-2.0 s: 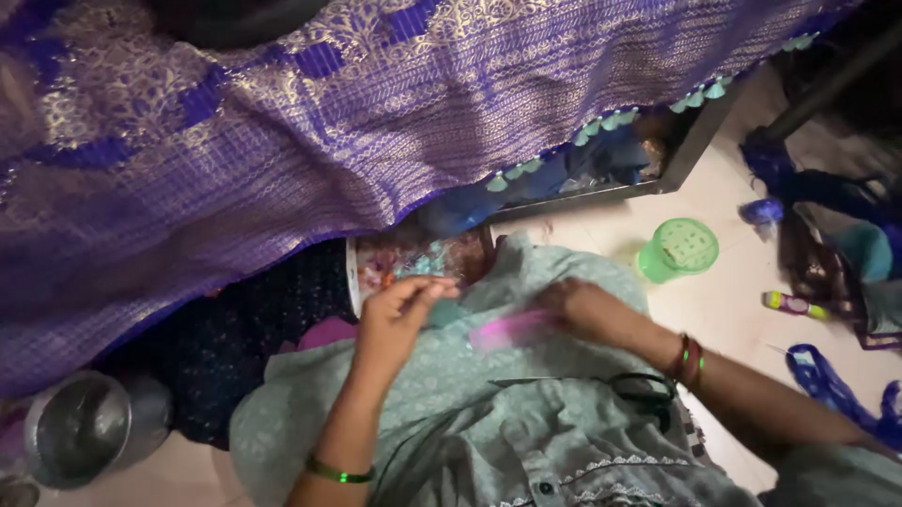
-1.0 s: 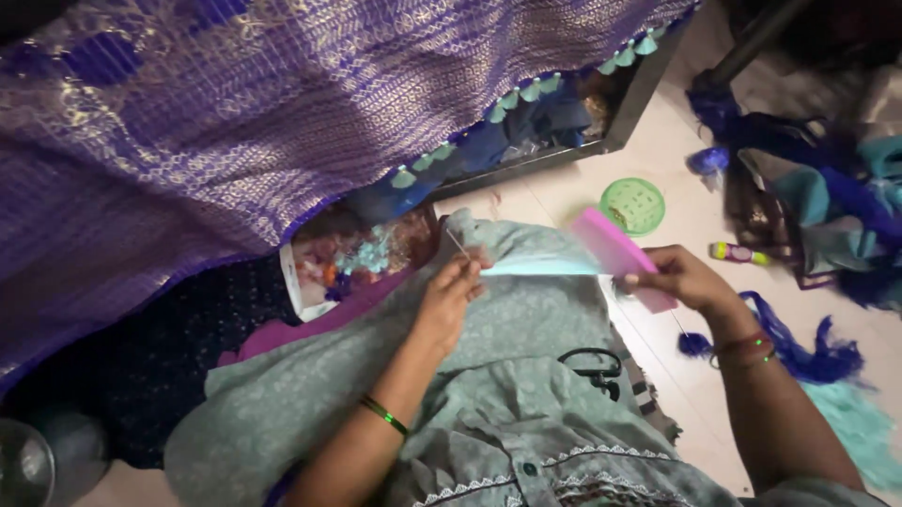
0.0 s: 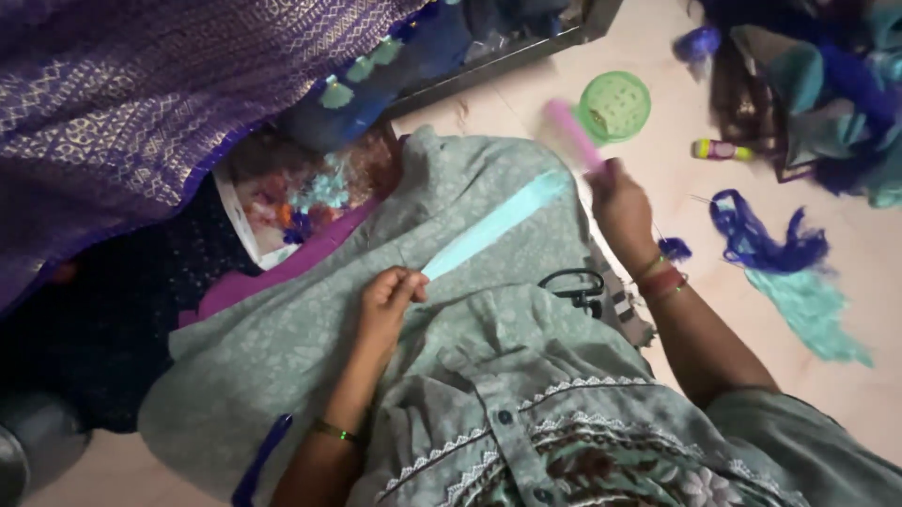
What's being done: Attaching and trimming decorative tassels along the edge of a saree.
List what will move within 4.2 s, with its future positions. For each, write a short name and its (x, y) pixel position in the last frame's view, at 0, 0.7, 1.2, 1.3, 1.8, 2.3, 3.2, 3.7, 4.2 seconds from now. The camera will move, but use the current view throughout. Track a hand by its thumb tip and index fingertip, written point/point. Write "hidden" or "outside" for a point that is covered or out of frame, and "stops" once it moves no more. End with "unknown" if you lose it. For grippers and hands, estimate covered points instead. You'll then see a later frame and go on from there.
pink plastic comb: (579, 141) (529, 202) (592, 159) (532, 195) (577, 165) (596, 168) (422, 364) stops
turquoise silk thread bundle: (498, 225) (492, 252) (499, 245) (484, 248) (489, 246) (468, 241) (442, 233) (411, 232) (380, 232)
purple and gold saree: (169, 92) (169, 92) (169, 92) (169, 92) (169, 92) (169, 92) (169, 92) (169, 92) (108, 123)
left hand: (414, 277)/(423, 283) (434, 293)/(443, 300) (424, 291)/(433, 295) (419, 287)/(428, 292) (410, 287)/(421, 293) (374, 278)/(386, 280) (429, 268)/(434, 273) (338, 185)/(338, 159) (349, 206)/(345, 179)
right hand: (582, 186)/(590, 184) (567, 222)/(572, 210) (593, 205)/(599, 189) (577, 221)/(579, 201) (586, 215)/(588, 195) (604, 207)/(613, 191) (496, 144)/(496, 136) (517, 130)/(501, 110) (394, 173)/(391, 174)

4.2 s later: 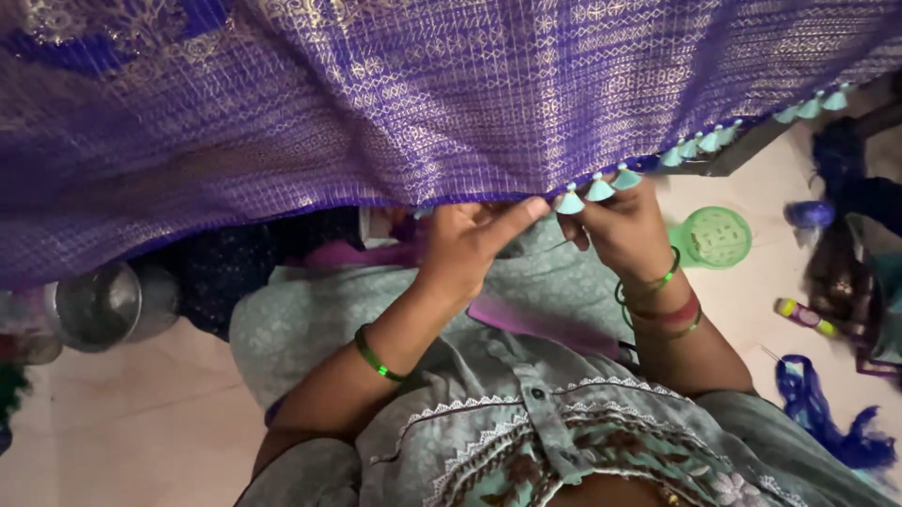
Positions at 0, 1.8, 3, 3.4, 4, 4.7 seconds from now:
turquoise silk thread bundle: (543, 239) (514, 167) (504, 171) (497, 173) stops
purple and gold saree: (416, 92) (479, 2) (420, 49) (411, 55) (414, 51) (413, 46)
left hand: (535, 208)/(537, 187) (530, 110)/(534, 99) (510, 130)/(508, 110) (506, 128)/(507, 110) (507, 125)/(507, 103) (502, 129)/(504, 111)

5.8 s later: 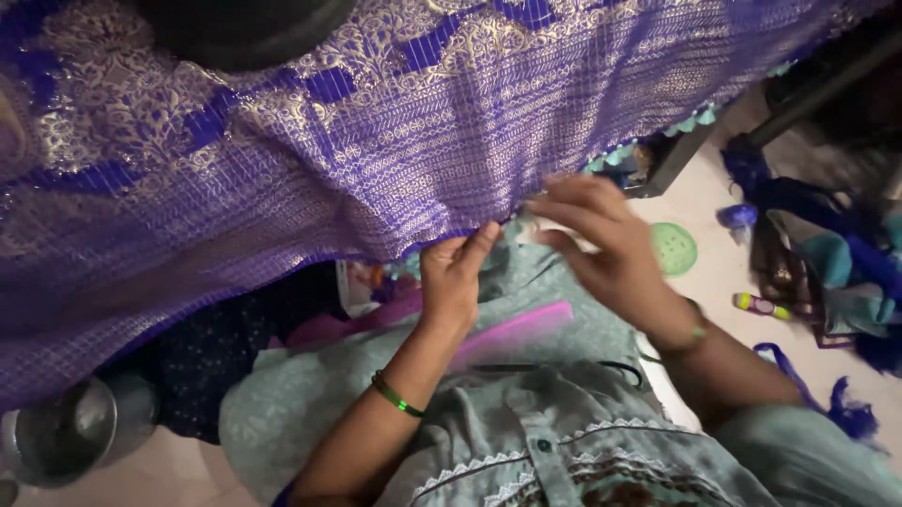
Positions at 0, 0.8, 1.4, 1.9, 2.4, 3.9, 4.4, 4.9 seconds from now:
turquoise silk thread bundle: (500, 261) (486, 258) (493, 228) (547, 130) (626, 261) (495, 265) (501, 259) (486, 253)
purple and gold saree: (388, 141) (370, 143) (365, 150) (362, 145) (375, 141) (378, 145) (383, 148) (391, 136)
left hand: (491, 230)/(495, 224) (470, 215)/(478, 226) (477, 203)/(501, 208) (469, 201)/(493, 205) (479, 225)/(487, 210) (485, 238)/(487, 233) (494, 223)/(489, 209) (495, 212)/(491, 198)
right hand: (539, 239)/(534, 205) (502, 214)/(500, 213) (540, 138)/(554, 124) unknown

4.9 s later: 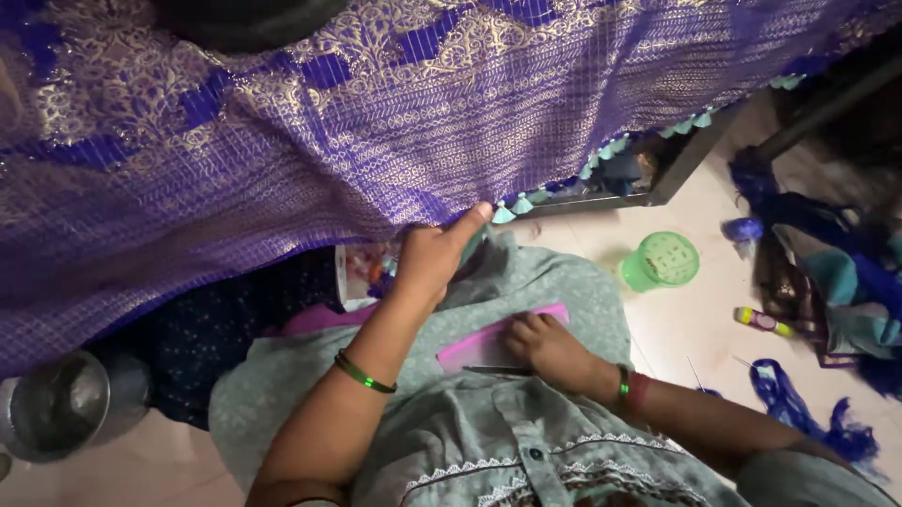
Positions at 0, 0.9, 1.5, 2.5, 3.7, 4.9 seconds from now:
pink plastic comb: (500, 338) (541, 265) (543, 270) (508, 344) stops
turquoise silk thread bundle: (475, 251) (484, 233) (471, 237) (477, 269) (487, 254) (494, 244)
purple and gold saree: (388, 134) (364, 129) (359, 124) (384, 149) (372, 132) (361, 125)
left hand: (485, 212)/(483, 197) (481, 198)/(497, 204) (479, 185)/(495, 199) (470, 241)/(479, 239) (489, 210)/(498, 211) (499, 203)/(503, 201)
right hand: (526, 359)/(510, 342) (580, 233)/(552, 223) (574, 242)/(552, 240) (487, 238)/(483, 227) (512, 225)/(512, 223) (492, 16)/outside

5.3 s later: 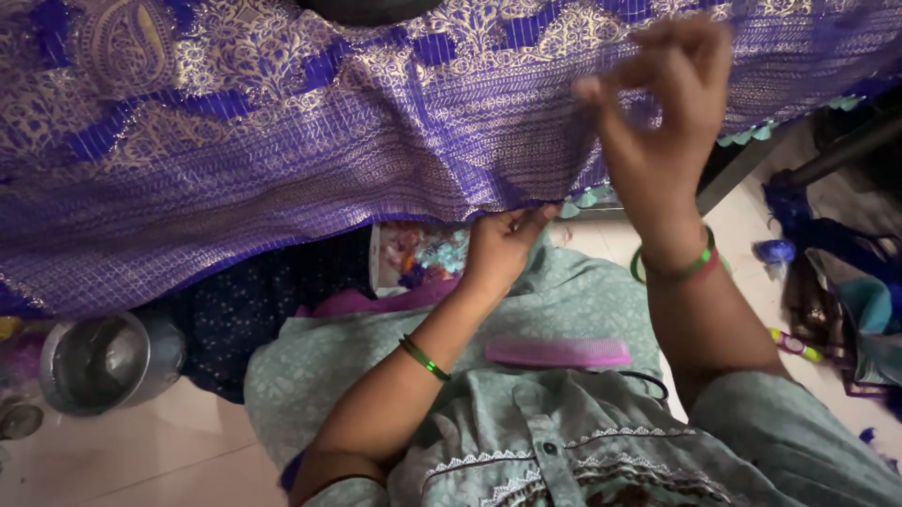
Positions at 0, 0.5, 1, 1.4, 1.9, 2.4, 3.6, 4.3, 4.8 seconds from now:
left hand: (550, 210)/(553, 216) (549, 209)/(553, 207) (545, 208)/(548, 212) (545, 207)/(547, 210) (545, 208)/(549, 204) (546, 209)/(550, 206) (547, 210)/(550, 209) (537, 206)/(546, 205) (521, 195)/(530, 199)
right hand: (586, 77)/(619, 82) (627, 89)/(642, 83) (572, 103)/(570, 104) (582, 88)/(559, 70) (617, 90)/(617, 89) (605, 51)/(621, 41) (607, 23)/(615, 12) (565, 253)/(560, 244) (717, 218)/(709, 215)

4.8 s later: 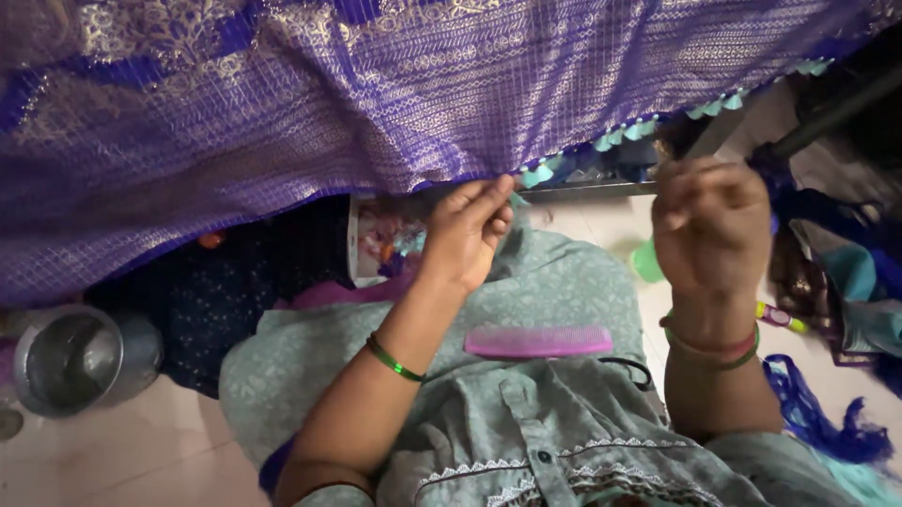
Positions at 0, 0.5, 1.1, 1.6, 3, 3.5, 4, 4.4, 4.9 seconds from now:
turquoise silk thread bundle: (513, 225) (508, 244) (505, 243) (510, 188) (505, 239) (496, 239) (487, 238) (491, 237) hidden
purple and gold saree: (395, 92) (386, 108) (384, 115) (380, 125) (375, 113) (349, 112) (384, 98) (385, 98) (378, 111)
left hand: (501, 182)/(511, 185) (516, 178)/(525, 188) (512, 178)/(521, 183) (500, 159)/(515, 164) (522, 191)/(517, 192) (491, 174)/(490, 162) (496, 200)/(500, 195) (488, 198)/(489, 194) (483, 203)/(480, 193)
right hand: (701, 200)/(693, 196) (538, 229)/(522, 185) (523, 241)/(492, 195) (595, 271)/(590, 257) (535, 175)/(516, 164) (480, 150)/(484, 140) (501, 203)/(501, 185) (539, 221)/(514, 215) (486, 176)/(482, 165)

